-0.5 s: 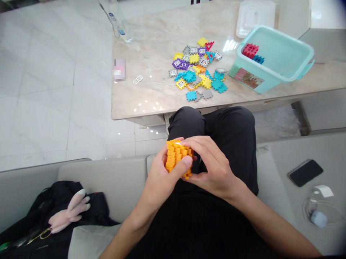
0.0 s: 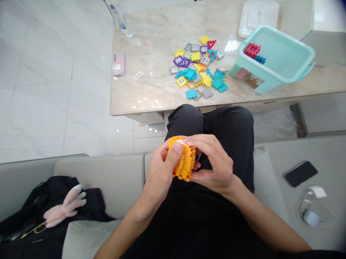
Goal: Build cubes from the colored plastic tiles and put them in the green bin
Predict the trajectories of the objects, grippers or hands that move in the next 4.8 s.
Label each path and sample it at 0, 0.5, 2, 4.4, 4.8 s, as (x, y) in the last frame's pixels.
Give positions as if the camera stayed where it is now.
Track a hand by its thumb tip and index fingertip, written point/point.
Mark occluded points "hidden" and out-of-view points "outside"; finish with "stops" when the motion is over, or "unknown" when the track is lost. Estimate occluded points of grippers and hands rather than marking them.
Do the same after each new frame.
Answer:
stack of orange tiles: (182, 158) (183, 157) (197, 153) (290, 38) (274, 109)
left hand: (181, 141)/(190, 139) (182, 140)/(185, 135) (217, 168)/(184, 126) unknown
right hand: (179, 166)/(187, 146) (180, 162)/(186, 142) (208, 161)/(213, 142) (281, 44)/(278, 45) (303, 106)/(247, 104)

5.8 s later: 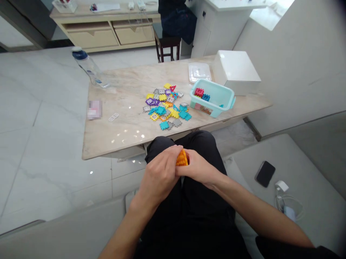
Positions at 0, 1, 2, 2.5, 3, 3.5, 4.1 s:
stack of orange tiles: (182, 158) (167, 172) (163, 180) (163, 190) (152, 206) (160, 212) (169, 203)
left hand: (175, 162)/(184, 149) (175, 186)/(170, 160) (162, 187)/(165, 166) unknown
right hand: (171, 174)/(172, 165) (159, 186)/(157, 178) (154, 196)/(148, 180) (151, 227)/(148, 199) (143, 231)/(138, 208) (148, 252)/(146, 212) (164, 218)/(153, 195)

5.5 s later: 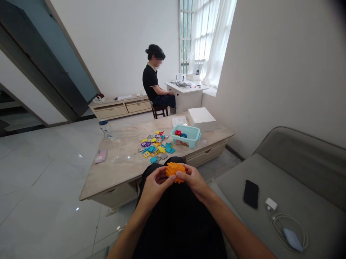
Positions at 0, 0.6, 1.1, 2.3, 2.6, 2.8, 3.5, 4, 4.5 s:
stack of orange tiles: (175, 172) (182, 148) (191, 130) hidden hidden (190, 135) stops
left hand: (176, 176)/(170, 168) (181, 148)/(179, 146) (163, 164)/(161, 157) (159, 167)/(159, 160) (159, 167)/(158, 160) (160, 167)/(160, 161) (163, 165)/(162, 159) stops
right hand: (175, 174)/(173, 166) (183, 145)/(182, 144) (189, 127)/(191, 129) unknown

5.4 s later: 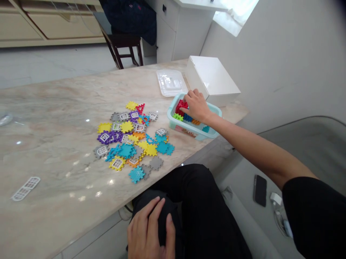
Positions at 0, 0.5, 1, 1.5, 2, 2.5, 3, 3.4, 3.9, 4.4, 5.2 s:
gray square tile: (156, 163) (156, 163) (156, 163) (156, 163) (156, 163) (156, 163) (156, 163) (155, 165) (153, 167) (158, 165) outside
teal square tile: (137, 174) (137, 174) (137, 174) (137, 174) (137, 174) (137, 174) (137, 174) (137, 174) (138, 176) (109, 187) (102, 203)
left hand: (166, 215)/(164, 200) (155, 210)/(159, 201) (159, 244)/(159, 224) outside outside/(148, 257) (163, 257)/(154, 238) outside outside/(109, 239) (139, 184)/(138, 173) (122, 200)/(118, 190) outside
right hand: (181, 106)/(185, 102) (199, 185)/(194, 176) (196, 218)/(199, 194) (211, 228)/(202, 215) (186, 190)/(181, 188) (187, 195)/(178, 185) (177, 204)/(165, 193) (162, 174)/(148, 165) (159, 178)/(150, 173) (156, 174)/(152, 165) (145, 247)/(146, 241)

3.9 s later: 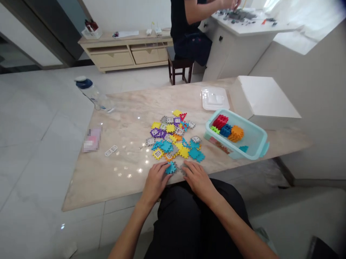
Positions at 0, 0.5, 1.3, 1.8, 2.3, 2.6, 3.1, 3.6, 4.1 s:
gray square tile: (183, 166) (188, 165) outside outside (148, 255) outside (166, 254) outside outside
gray square tile: (175, 168) (175, 168) (175, 168) (171, 164) (176, 163) (195, 186) (183, 248) outside outside
teal square tile: (170, 168) (154, 166) (151, 170) stops
left hand: (170, 174)/(171, 166) (160, 179)/(158, 170) outside unknown
right hand: (186, 177)/(180, 170) (185, 172)/(184, 162) (175, 213)/(173, 213) (168, 172)/(173, 160) (179, 171)/(177, 167) (199, 194)/(197, 196) outside/(188, 246) outside outside

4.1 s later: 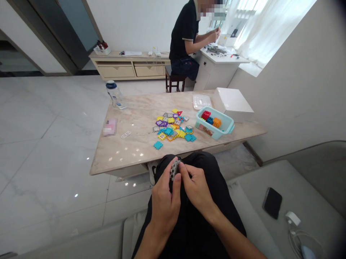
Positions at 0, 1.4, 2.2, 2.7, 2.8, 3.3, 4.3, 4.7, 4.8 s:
gray square tile: (174, 170) (180, 178) (149, 161) (144, 154) stops
gray square tile: (176, 170) (181, 177) (149, 160) (144, 153) stops
left hand: (178, 176)/(177, 159) (180, 188)/(181, 170) (151, 166)/(150, 157) (145, 157)/(144, 151) (145, 157)/(144, 151) (144, 157)/(144, 151) (150, 151)/(148, 143) (183, 161)/(182, 152) (188, 166)/(185, 155)
right hand: (180, 164)/(182, 181) (185, 182)/(177, 189) (204, 159)/(199, 158) (205, 155)/(203, 154) (205, 155)/(203, 154) (205, 155)/(203, 154) (206, 154)/(204, 154) (206, 156)/(204, 152) (206, 158)/(205, 151)

